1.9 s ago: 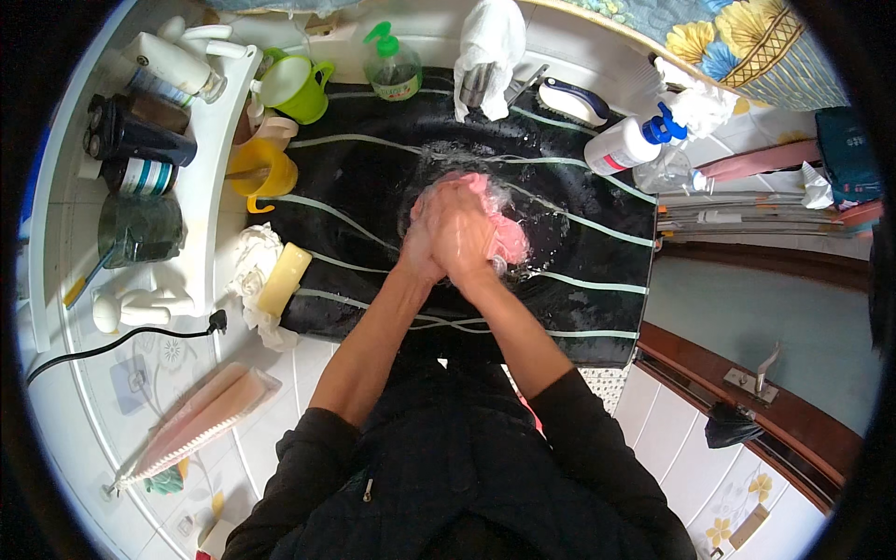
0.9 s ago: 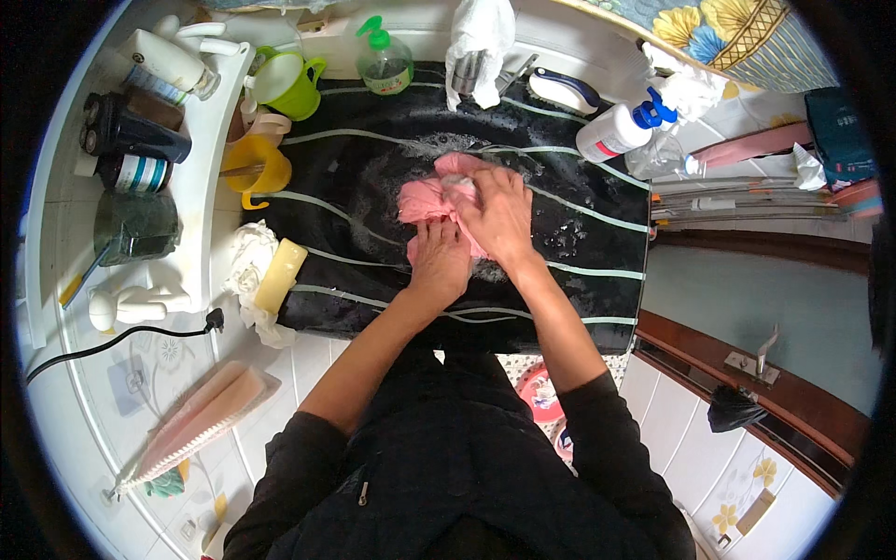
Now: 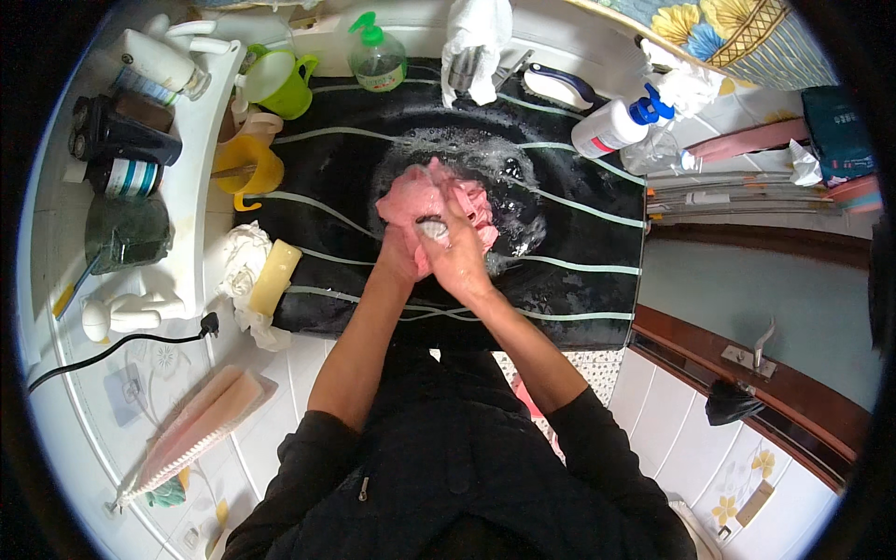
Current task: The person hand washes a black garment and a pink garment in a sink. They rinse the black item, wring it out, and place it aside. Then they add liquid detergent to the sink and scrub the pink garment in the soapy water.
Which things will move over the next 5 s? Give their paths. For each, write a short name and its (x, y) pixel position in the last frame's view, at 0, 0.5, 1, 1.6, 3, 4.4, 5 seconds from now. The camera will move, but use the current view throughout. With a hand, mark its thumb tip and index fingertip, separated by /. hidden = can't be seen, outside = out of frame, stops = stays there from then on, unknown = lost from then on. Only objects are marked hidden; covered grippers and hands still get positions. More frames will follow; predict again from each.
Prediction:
pink garment with checked trim: (431, 210) (437, 203) (437, 202) (419, 207) (439, 218) (451, 212) (437, 209)
left hand: (398, 195)/(432, 189) (419, 199)/(437, 193) (416, 207)/(430, 219) (417, 192)/(436, 181) (386, 166)/(410, 172) (403, 189)/(430, 183) (427, 197)/(448, 199)
right hand: (414, 233)/(425, 198) (449, 198)/(468, 188) (465, 189)/(496, 167) (404, 245)/(404, 219) (391, 238)/(392, 228) (400, 244)/(410, 235) (460, 197)/(467, 181)

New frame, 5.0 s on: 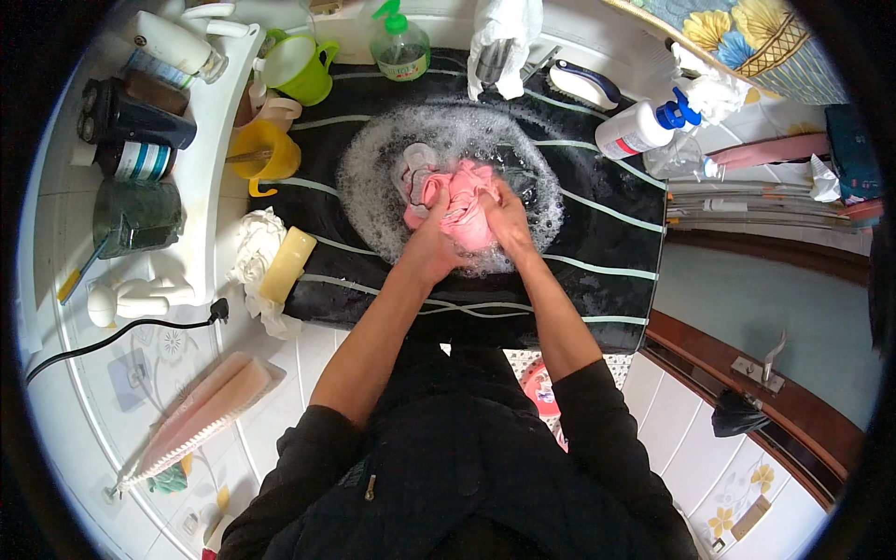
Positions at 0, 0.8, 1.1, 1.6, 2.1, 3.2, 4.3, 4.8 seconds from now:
pink garment with checked trim: (456, 203) (460, 204) (470, 233) (466, 207) (450, 206) (443, 208) (449, 218) (455, 221)
left hand: (446, 190)/(468, 193) (463, 203)/(469, 196) (481, 229)/(471, 198) (449, 198)/(487, 223) (439, 202)/(457, 187) (433, 183)/(449, 174) (431, 173)/(450, 178) (429, 175)/(448, 181)
right hand: (480, 192)/(487, 176) (494, 192)/(490, 196) (487, 170)/(477, 172) (473, 174)/(474, 166) (430, 225)/(442, 213) (435, 203)/(445, 198) (411, 221)/(425, 213) (471, 163)/(480, 175)

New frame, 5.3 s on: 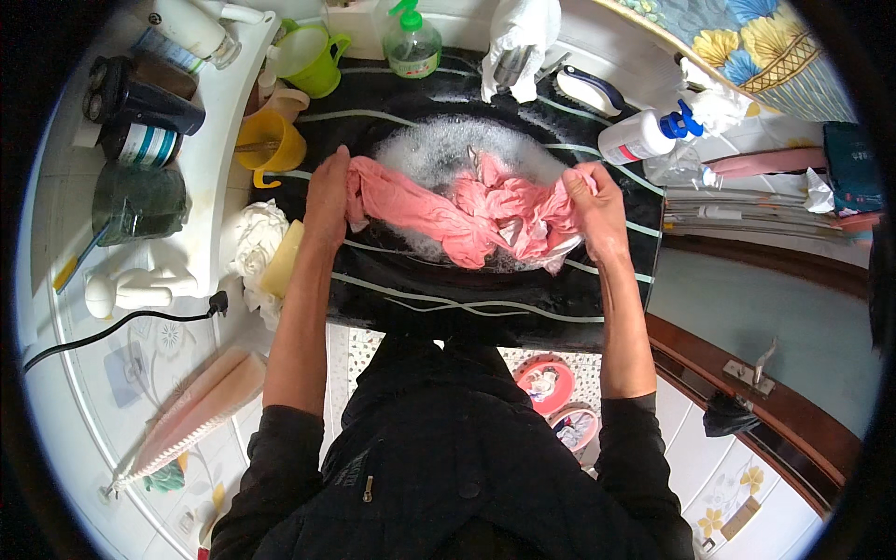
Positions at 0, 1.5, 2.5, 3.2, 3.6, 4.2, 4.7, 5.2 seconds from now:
pink garment with checked trim: (473, 213) (510, 211) (467, 187) (497, 219) (530, 232) (515, 212) (595, 184) (569, 173)
left hand: (348, 153)/(362, 163) (480, 221)/(474, 190) (433, 74)/(431, 49) (413, 141)/(386, 106) (516, 200)/(511, 172) (412, 121)/(414, 108) outside unknown
right hand: (565, 170)/(567, 179) (651, 176)/(636, 186) (502, 253)/(507, 232) (614, 200)/(591, 198) (608, 204)/(595, 181) (632, 204)/(633, 192) (787, 160)/(776, 149) (677, 148)/(657, 148)

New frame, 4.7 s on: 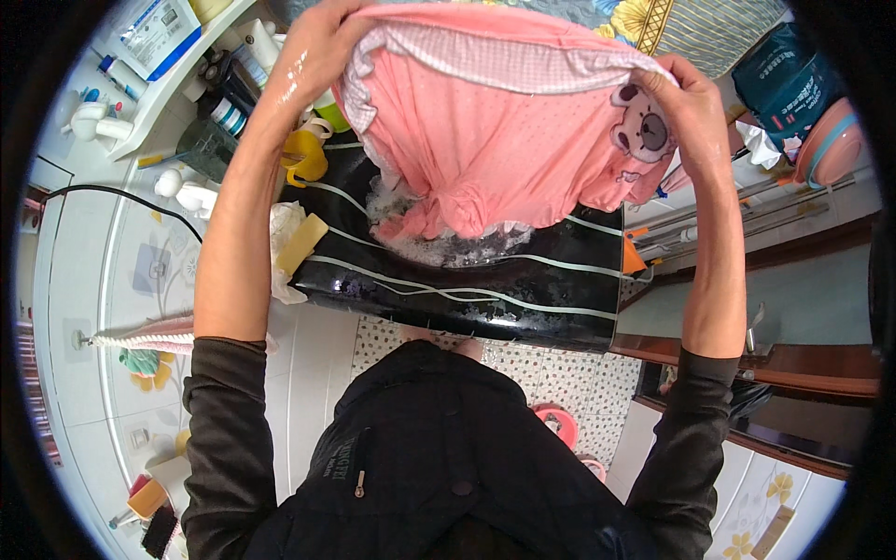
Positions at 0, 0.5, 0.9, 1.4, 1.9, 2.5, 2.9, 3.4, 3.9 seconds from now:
pink garment with checked trim: (490, 126) (471, 121) (454, 122) (466, 168) (506, 171) (480, 145) (481, 150) (477, 121) (440, 158)
left hand: (371, 15)/(371, 14) outside outside (513, 44)/(511, 49) (455, 212)/(450, 211) (384, 18)/(378, 36) (374, 47)/(376, 60) outside outside
right hand: (635, 73)/(633, 76) (570, 113)/(562, 121) (554, 126)/(560, 134) (494, 101)/(493, 69) (575, 71)/(558, 61) (640, 102)/(615, 93) (643, 81)/(615, 78) (625, 102)/(605, 106) (515, 169)/(518, 169)

